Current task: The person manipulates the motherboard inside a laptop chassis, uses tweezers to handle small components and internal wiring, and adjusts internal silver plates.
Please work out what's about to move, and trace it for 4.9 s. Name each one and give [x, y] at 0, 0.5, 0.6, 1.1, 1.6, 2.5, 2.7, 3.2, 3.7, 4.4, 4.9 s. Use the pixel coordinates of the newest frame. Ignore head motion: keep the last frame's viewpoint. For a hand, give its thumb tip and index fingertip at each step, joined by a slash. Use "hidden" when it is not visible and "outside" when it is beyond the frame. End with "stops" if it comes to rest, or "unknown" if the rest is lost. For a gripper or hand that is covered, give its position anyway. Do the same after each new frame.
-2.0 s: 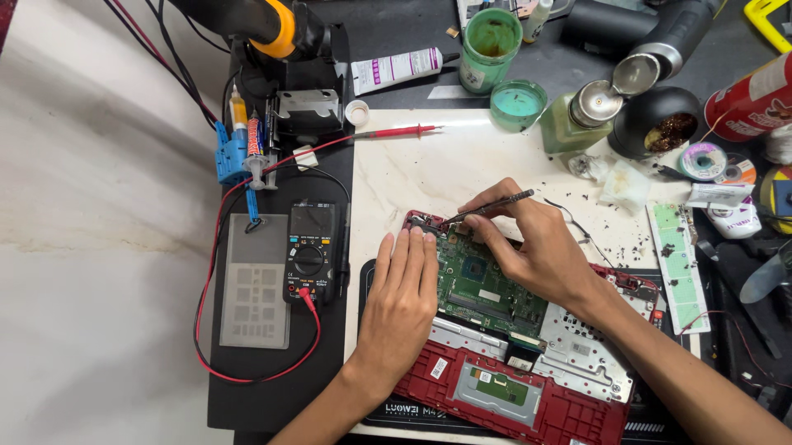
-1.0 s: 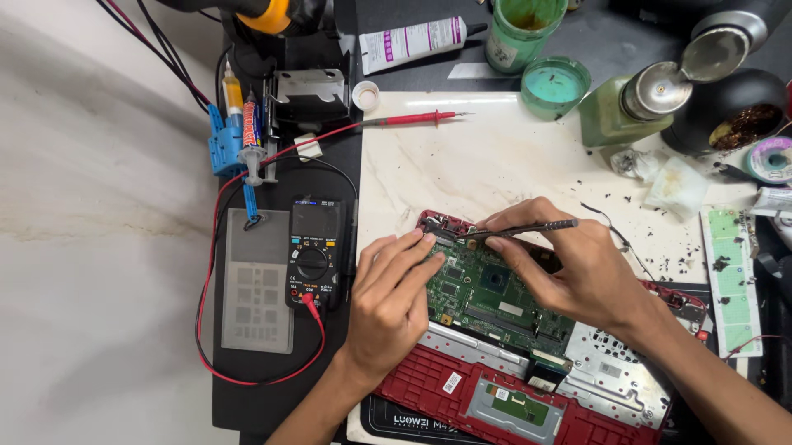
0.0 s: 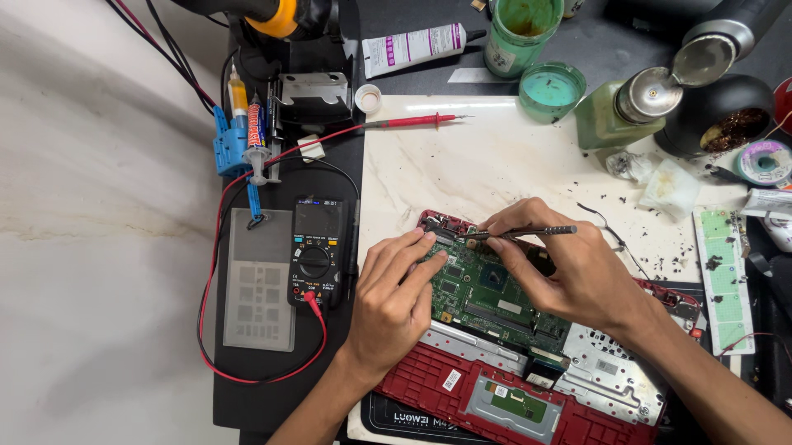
metal tweezers: [522, 231] [523, 232] [520, 232] [554, 194] [539, 184] [558, 184] [558, 186] [584, 185] [707, 144] [674, 160] [675, 163]
left hand: [424, 275]/[441, 254] [425, 277]/[440, 254] [424, 278]/[439, 255] [424, 280]/[439, 257] [423, 277]/[437, 256] [422, 279]/[437, 258] [422, 277]/[439, 258] [486, 248]/[498, 228] [559, 229]/[566, 212] [533, 182]/[543, 187] [529, 175]/[536, 185]
right hand: [500, 247]/[500, 228] [498, 251]/[497, 228] [498, 251]/[497, 228] [542, 212]/[544, 190] [536, 197]/[531, 173] [548, 192]/[553, 176] [546, 195]/[553, 177] [554, 214]/[559, 183] [673, 168]/[698, 125] [630, 179]/[664, 148] [633, 181]/[672, 149]

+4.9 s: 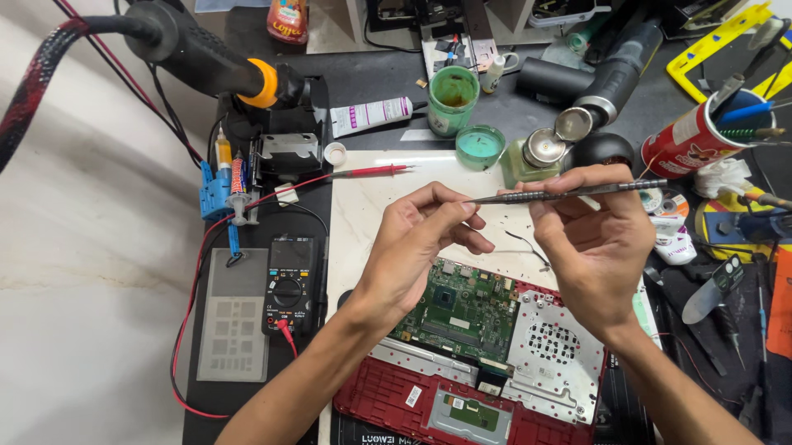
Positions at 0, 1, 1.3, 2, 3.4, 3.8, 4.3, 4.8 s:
metal tweezers: [564, 193] [661, 171] [620, 171] [602, 173] [650, 150] [657, 130] [632, 140] [635, 138]
left hand: [466, 205]/[472, 212] [433, 192]/[437, 203] [449, 195]/[451, 206] [488, 236]/[489, 213] [458, 196]/[458, 226] [448, 187]/[440, 225] stops
right hand: [540, 208]/[560, 183] [628, 172]/[663, 158] [599, 193]/[624, 162] [596, 189]/[608, 165] [636, 169]/[650, 136] [622, 126]/[634, 125] [612, 125]/[627, 130] [617, 127]/[631, 135]

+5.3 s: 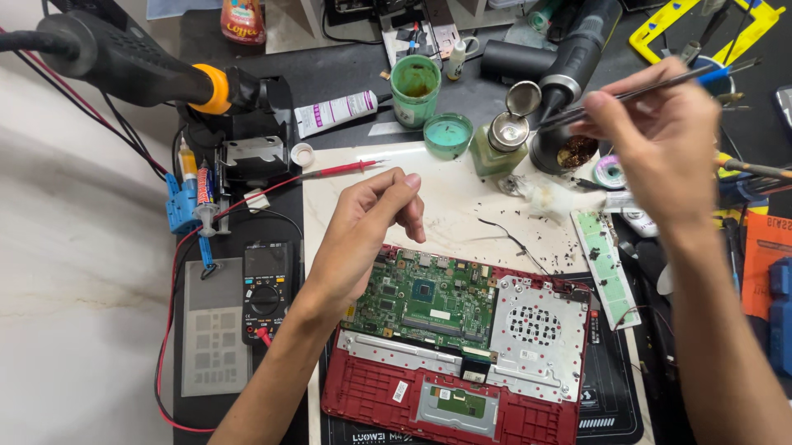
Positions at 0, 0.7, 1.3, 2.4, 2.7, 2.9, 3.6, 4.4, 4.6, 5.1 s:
metal tweezers: [629, 95] [585, 170] [583, 171] [586, 191] [562, 206] [554, 197] [534, 184] [526, 170] [609, 135] outside
stained white cotton pad: [551, 198] [551, 198] [556, 202] [507, 227] [472, 240] [464, 230] [454, 221] [433, 212] [432, 214] [487, 226]
left hand: [414, 183]/[408, 219] [415, 182]/[414, 220] [421, 185]/[420, 222] [430, 194]/[437, 213] [459, 221]/[475, 220] [439, 208]/[462, 211] [445, 211]/[449, 210] [432, 197]/[433, 205] [429, 197]/[434, 205] [459, 208]/[477, 210]
right hand: [591, 91]/[611, 88] [560, 184]/[576, 165] [556, 185]/[574, 168] [553, 209]/[573, 197] [531, 226]/[540, 209] [527, 218]/[533, 197] [507, 196]/[518, 180] [502, 178]/[517, 173] [565, 143]/[584, 142] outside

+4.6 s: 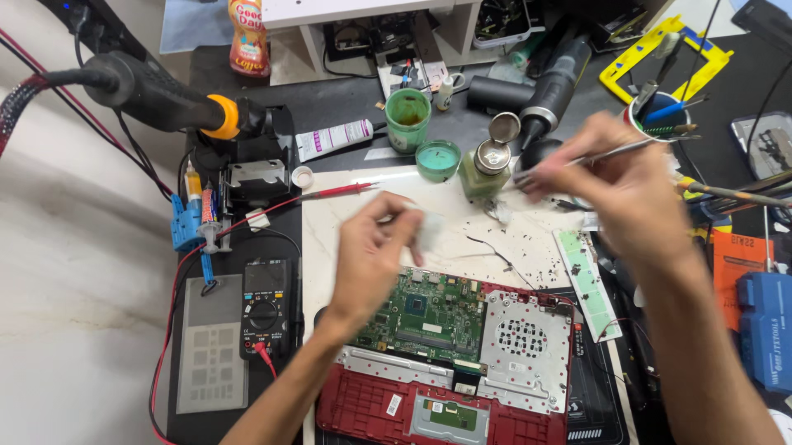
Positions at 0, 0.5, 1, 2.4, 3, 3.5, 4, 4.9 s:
metal tweezers: [582, 161] [752, 79] [716, 98] hidden hidden hidden [625, 287] [607, 374]
red laptop chassis with motherboard: [452, 362] [452, 362] [452, 362] [442, 358] [438, 353] [455, 358] [442, 350] [452, 351]
stained white cotton pad: [424, 231] [469, 243] [505, 205] stops
left hand: [422, 216]/[427, 224] [450, 227]/[467, 229] [507, 209]/[491, 188] [356, 286]/[353, 283] [363, 286]/[362, 279] [438, 285]/[437, 270] [492, 260]/[521, 251] [487, 316]/[479, 268]
right hand: [544, 168]/[560, 167] outside outside/[772, 126] [715, 115]/[725, 119] [760, 197]/[760, 211] outside [612, 288]/[600, 274] [609, 368]/[584, 377]

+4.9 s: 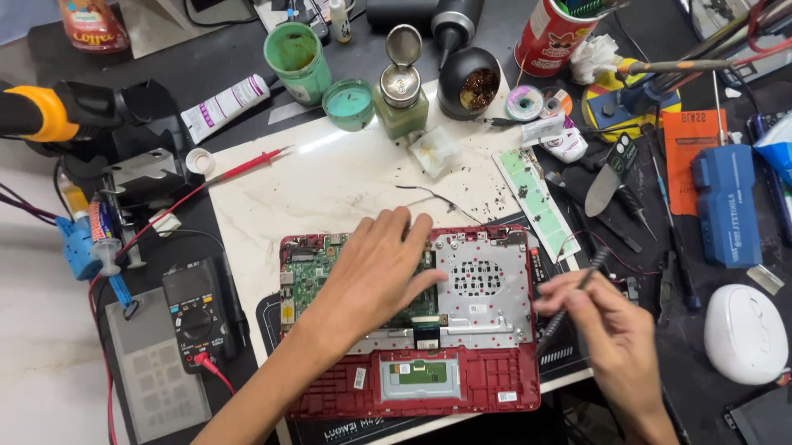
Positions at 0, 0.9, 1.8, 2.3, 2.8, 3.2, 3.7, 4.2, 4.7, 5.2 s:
metal tweezers: [572, 299] [592, 327] [594, 282] [487, 240] [465, 209] [435, 204] [337, 224] [342, 246] stops
red laptop chassis with motherboard: [410, 321] [400, 342] [456, 292] [415, 301] [421, 292] [397, 300] stops
left hand: [438, 274]/[418, 225] [432, 282]/[422, 256] [379, 268]/[379, 256] [332, 312]/[335, 298] [366, 340]/[342, 291] [385, 383]/[353, 316] [326, 360]/[307, 326] [298, 309]/[290, 301] [311, 302]/[303, 294] [316, 307]/[303, 284]
right hand: [572, 293]/[551, 307] [579, 329]/[562, 337] [597, 276]/[572, 285] [482, 237]/[474, 246] [457, 199]/[457, 218] [430, 197]/[424, 207] [335, 243]/[328, 228] [339, 258]/[325, 247] stops

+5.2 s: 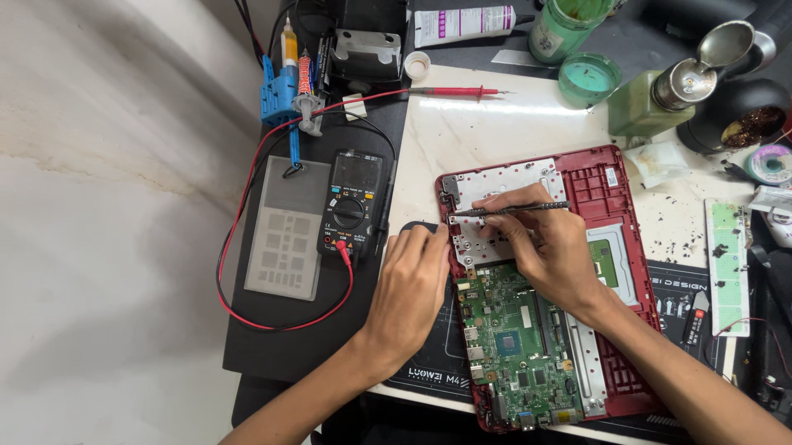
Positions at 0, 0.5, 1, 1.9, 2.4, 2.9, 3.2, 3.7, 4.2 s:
metal tweezers: [510, 209] [509, 210] [517, 210] [508, 213] [491, 257] [464, 214] [471, 214] [475, 211] [475, 210]
left hand: [447, 254]/[447, 227] [430, 266]/[440, 221] [441, 242]/[441, 216] [432, 259]/[440, 221] [430, 263]/[441, 222] [434, 248]/[435, 229] [430, 244]/[430, 228] [442, 262]/[442, 249] [444, 262]/[443, 254]
right hand: [499, 217]/[493, 207] [498, 218]/[492, 206] [503, 217]/[500, 204] [498, 219]/[492, 206] [478, 243]/[466, 231] [460, 225]/[457, 207] [462, 225]/[458, 209] [468, 225]/[459, 204] [468, 222]/[460, 203]

